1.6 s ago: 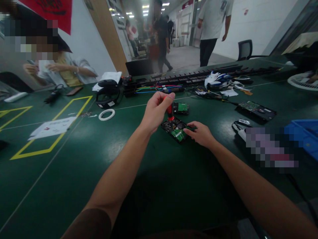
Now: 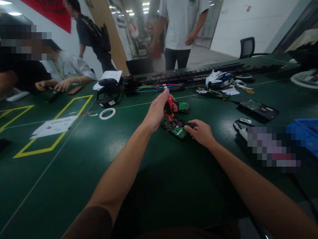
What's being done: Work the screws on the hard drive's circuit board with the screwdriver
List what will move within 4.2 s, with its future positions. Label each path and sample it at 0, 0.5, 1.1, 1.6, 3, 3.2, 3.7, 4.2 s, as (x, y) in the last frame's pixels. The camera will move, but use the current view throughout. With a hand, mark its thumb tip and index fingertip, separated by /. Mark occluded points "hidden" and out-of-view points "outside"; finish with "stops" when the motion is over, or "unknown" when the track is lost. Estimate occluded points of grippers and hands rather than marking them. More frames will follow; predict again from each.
red and black screwdriver: (169, 109) (171, 110) (169, 108) (170, 110) (172, 110) (172, 110) (176, 108) (176, 107)
left hand: (168, 86)/(175, 101) (174, 92)/(173, 98) (165, 91)/(171, 93) (171, 90)/(171, 97) (175, 93)/(173, 98) (176, 93)/(175, 98) (179, 93)/(184, 97) (178, 92)/(182, 92)

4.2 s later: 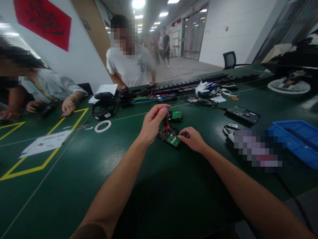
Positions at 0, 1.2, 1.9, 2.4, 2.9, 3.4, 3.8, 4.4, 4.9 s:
left hand: (166, 108)/(170, 107) (160, 109)/(167, 109) (161, 107)/(167, 108) (158, 107)/(163, 107) (157, 106)/(162, 106) (166, 110)/(166, 108) (164, 110)/(165, 108) (161, 106)/(160, 109) (166, 109)/(165, 105)

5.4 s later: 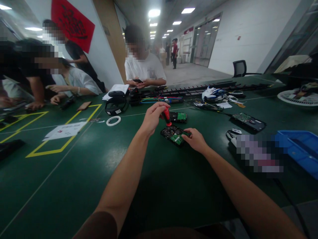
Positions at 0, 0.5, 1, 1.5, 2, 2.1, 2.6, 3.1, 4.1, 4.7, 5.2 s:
left hand: (165, 107)/(168, 107) (170, 104)/(171, 109) (168, 103)/(170, 107) (169, 102)/(169, 108) (172, 104)/(174, 104) (172, 104)/(174, 105) (169, 104)/(169, 107) (167, 105)/(171, 107) (171, 104)/(169, 108) (171, 106)/(174, 106) (172, 103)/(169, 109)
right hand: (183, 135)/(184, 131) (183, 134)/(184, 130) (183, 135)/(184, 130) (183, 136)/(185, 132) (183, 136)/(182, 135) (183, 136)/(183, 136) (190, 133)/(189, 133) (188, 134)/(188, 135) stops

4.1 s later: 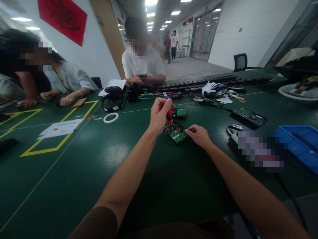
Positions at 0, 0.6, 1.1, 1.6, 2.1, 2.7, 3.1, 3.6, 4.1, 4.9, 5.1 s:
left hand: (170, 99)/(169, 103) (171, 102)/(174, 101) (172, 98)/(168, 105) (169, 99)/(171, 102) (168, 99)/(169, 103) (171, 97)/(176, 101) (171, 98)/(177, 101) (176, 101)/(179, 102) (171, 97)/(175, 102) (175, 101)/(176, 102) (171, 99)/(174, 101)
right hand: (186, 130)/(188, 132) (186, 130)/(188, 132) (187, 130)/(188, 132) (186, 130)/(188, 132) (186, 130)/(188, 132) (187, 129)/(188, 132) (187, 130)/(188, 132) (186, 130)/(187, 131) (187, 135)/(186, 133) (187, 139)/(186, 134) (187, 139)/(185, 134)

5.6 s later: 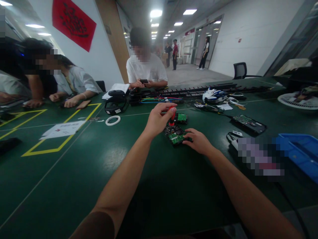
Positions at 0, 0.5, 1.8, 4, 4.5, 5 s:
left hand: (175, 108)/(177, 105) (166, 105)/(168, 100) (172, 107)/(175, 107) (169, 106)/(173, 105) (169, 106)/(173, 105) (172, 105)/(176, 108)
right hand: (184, 141)/(183, 138) (181, 134)/(183, 136) (181, 138)/(180, 131) unknown

